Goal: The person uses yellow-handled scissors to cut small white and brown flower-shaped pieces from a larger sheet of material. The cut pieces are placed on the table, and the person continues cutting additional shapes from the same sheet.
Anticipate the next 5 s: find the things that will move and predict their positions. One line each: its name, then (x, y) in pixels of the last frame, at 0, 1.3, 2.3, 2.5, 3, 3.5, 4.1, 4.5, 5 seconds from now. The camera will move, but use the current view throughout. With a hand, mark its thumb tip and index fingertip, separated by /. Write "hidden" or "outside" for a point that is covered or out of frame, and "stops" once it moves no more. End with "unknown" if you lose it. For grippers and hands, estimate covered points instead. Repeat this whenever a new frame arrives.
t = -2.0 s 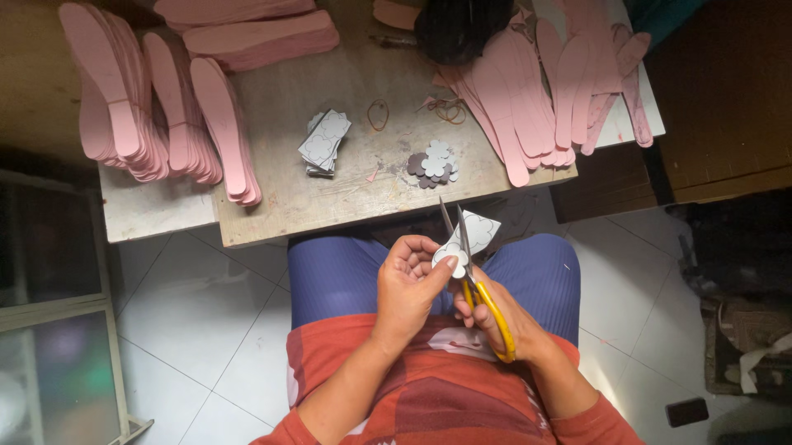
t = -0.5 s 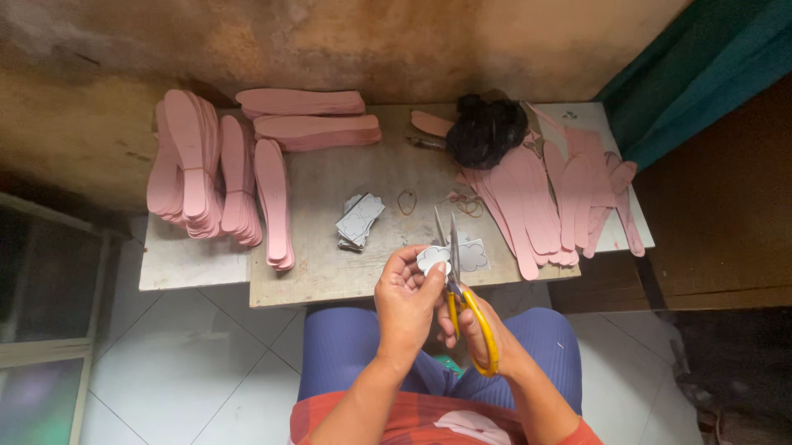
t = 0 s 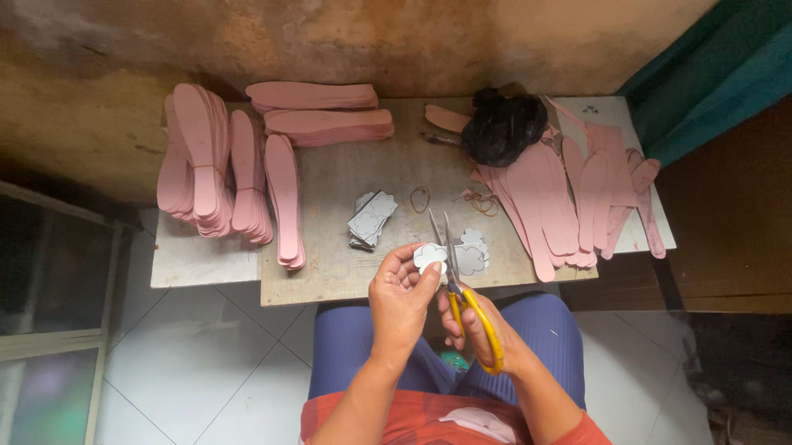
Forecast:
yellow-handled scissors: (457, 290) (446, 297) (443, 299) (444, 300) (446, 302) (441, 305) (444, 303) stops
white and brown sheet: (462, 260) (439, 273) (435, 277) (437, 279) (437, 277) (433, 280) (430, 281) (443, 283) (446, 281)
white flower-shaped cutout: hidden (411, 263) (406, 256) (408, 261) (409, 260) (405, 258) (408, 262) (415, 277) (417, 279)
left hand: (436, 265)/(426, 246) (417, 269)/(403, 249) (405, 266)/(386, 246) (408, 269)/(390, 247) (407, 268)/(387, 244) (398, 263)/(378, 239) (401, 267)/(383, 244) (412, 271)/(408, 263) (415, 276)/(409, 269)
right hand: (469, 314)/(441, 310) (444, 312)/(431, 313) (437, 319)/(441, 324) (443, 316)/(434, 318) (443, 319)/(438, 324) (434, 326)/(445, 331) (454, 319)/(433, 324) (467, 321)/(429, 323) (476, 320)/(424, 331)

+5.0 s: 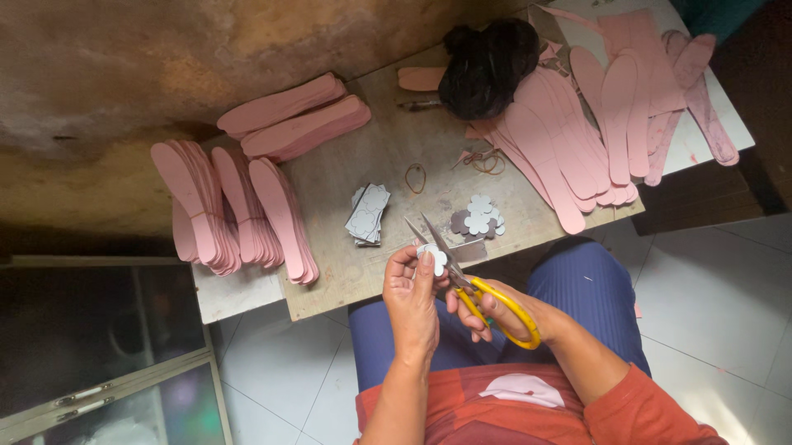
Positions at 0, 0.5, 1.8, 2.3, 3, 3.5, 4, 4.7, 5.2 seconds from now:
left hand: (428, 257)/(422, 250) (438, 266)/(429, 261) (443, 266)/(436, 256) (439, 266)/(430, 256) (424, 261)/(416, 252) (428, 258)/(416, 245) (432, 263)/(419, 247) (422, 262)/(409, 244) (428, 260)/(408, 241)
right hand: (490, 298)/(450, 310) (481, 317)/(454, 305) (476, 317)/(442, 283) (481, 313)/(462, 302) (475, 313)/(476, 308) (467, 311)/(470, 307) (460, 305)/(461, 300) (467, 315)/(475, 308) (460, 311)/(469, 305)

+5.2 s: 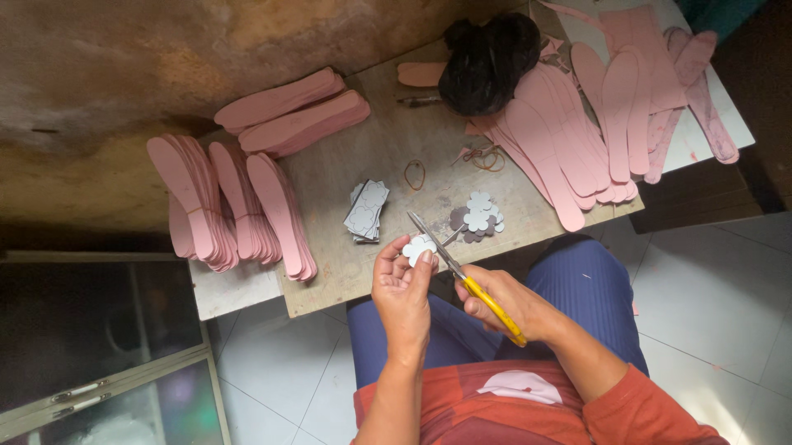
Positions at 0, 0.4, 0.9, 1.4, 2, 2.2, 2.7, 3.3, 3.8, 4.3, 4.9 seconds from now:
white and brown sheet: (450, 240) (455, 244) (452, 250) (453, 251) (448, 258) (447, 260) (446, 266) (461, 252) (459, 240) (452, 234) (455, 233)
white flower-shaped cutout: (420, 250) (425, 254) (421, 251) (426, 255) (417, 253) (416, 253) (415, 254) (426, 256) (436, 262) stops
left hand: (428, 256)/(408, 236) (433, 259)/(413, 238) (425, 259)/(405, 238) (430, 262)/(413, 239) (416, 259)/(397, 239) (411, 258)/(392, 238) (406, 257)/(382, 239) (420, 260)/(407, 243) (433, 263)/(423, 258) (438, 264)/(430, 256) (434, 260)/(429, 252)
right hand: (461, 307)/(469, 301) (464, 303)/(461, 296) (469, 308)/(472, 300) (458, 308)/(468, 296) (466, 318)/(477, 303) (466, 320)/(480, 305) (461, 326)/(481, 309) (480, 306)/(459, 306) (482, 302)/(456, 306) (471, 307)/(463, 304) (458, 302)/(456, 290)

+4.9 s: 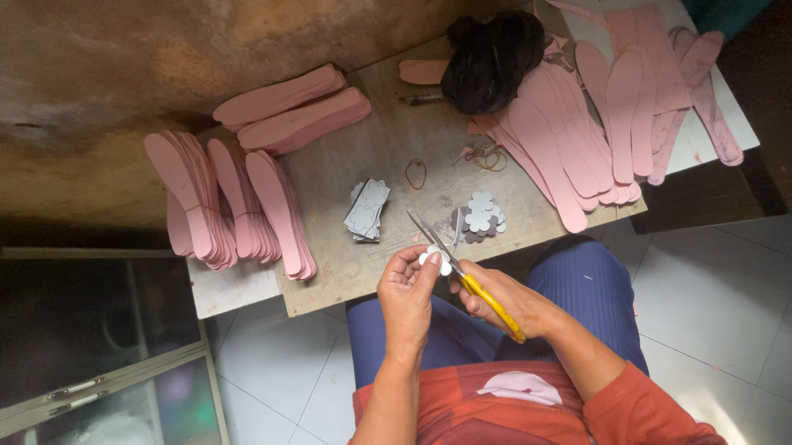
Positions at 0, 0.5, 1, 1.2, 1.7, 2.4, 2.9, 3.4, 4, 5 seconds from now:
yellow-handled scissors: (464, 277) (465, 278) (464, 277) (463, 276) (461, 275) (463, 261) (525, 229) (471, 267) (468, 278) (471, 281)
white and brown sheet: (457, 231) (455, 235) (453, 239) (455, 241) (443, 241) (424, 242) (382, 250) (417, 246) (411, 238) (434, 255)
white flower-shaped cutout: (436, 260) (429, 259) (431, 261) (428, 260) (420, 257) (407, 249) (470, 206) stops
left hand: (435, 258)/(430, 250) (427, 256)/(421, 244) (428, 257)/(425, 247) (426, 256)/(423, 247) (420, 254)/(414, 244) (405, 249)/(399, 239) (450, 222)/(424, 200) (428, 252)/(413, 234) (395, 242)/(394, 236) (440, 260)/(424, 245)
right hand: (460, 302)/(457, 289) (464, 307)/(471, 295) (458, 302)/(463, 289) (460, 304)/(469, 293) (461, 300)/(472, 295) (459, 281)/(472, 285) (525, 239)/(510, 251) (461, 288)/(492, 274) (459, 294)/(461, 291) (472, 302)/(452, 289)

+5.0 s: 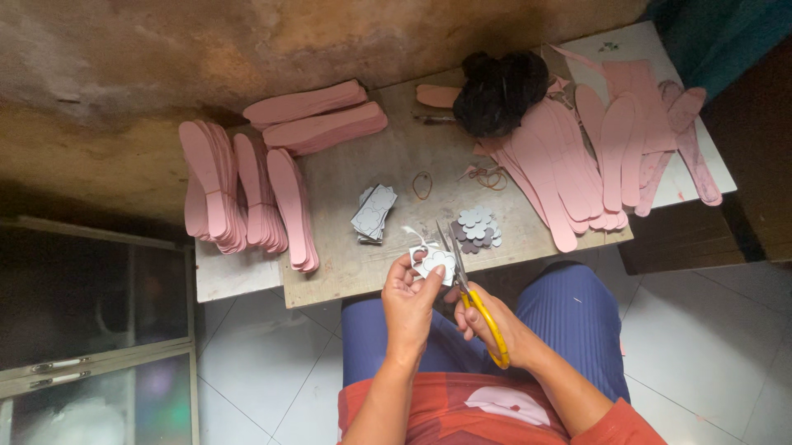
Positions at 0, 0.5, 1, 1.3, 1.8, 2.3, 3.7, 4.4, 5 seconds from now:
right hand: (465, 309)/(447, 299) (466, 315)/(457, 314) (471, 317)/(461, 318) (469, 320)/(465, 322) (477, 314)/(453, 307) (480, 317)/(462, 316) (480, 312)/(466, 313) (484, 312)/(461, 312) (479, 320)/(474, 323)

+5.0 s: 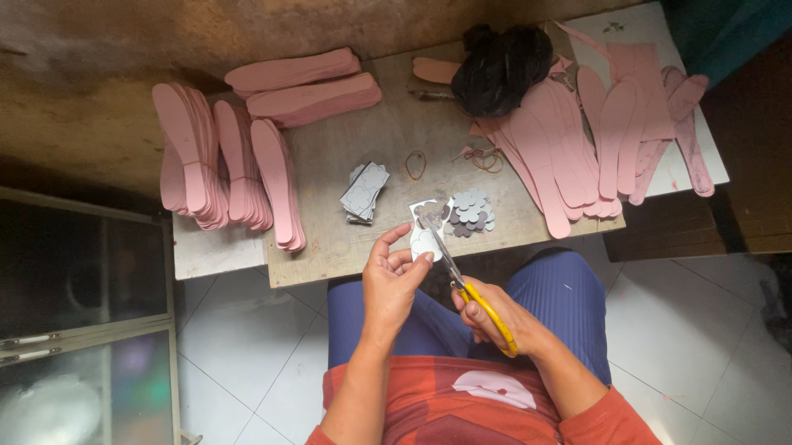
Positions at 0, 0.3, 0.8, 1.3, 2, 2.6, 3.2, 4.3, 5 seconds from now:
white and brown sheet: (427, 235) (426, 237) (433, 239) (438, 243) (440, 253) (439, 257) (432, 252) (430, 250) (434, 246)
left hand: (429, 256)/(408, 227) (424, 256)/(410, 231) (417, 252)/(407, 238) (432, 258)/(425, 240) (451, 265)/(443, 260) (453, 263)/(446, 254) (445, 262)/(438, 249) stops
right hand: (468, 306)/(462, 309) (464, 309)/(472, 314) (464, 315)/(479, 316) (491, 302)/(454, 307) (482, 302)/(454, 298) (480, 308)/(449, 267) (479, 306)/(461, 303) (472, 303)/(463, 305) (472, 302)/(455, 297)

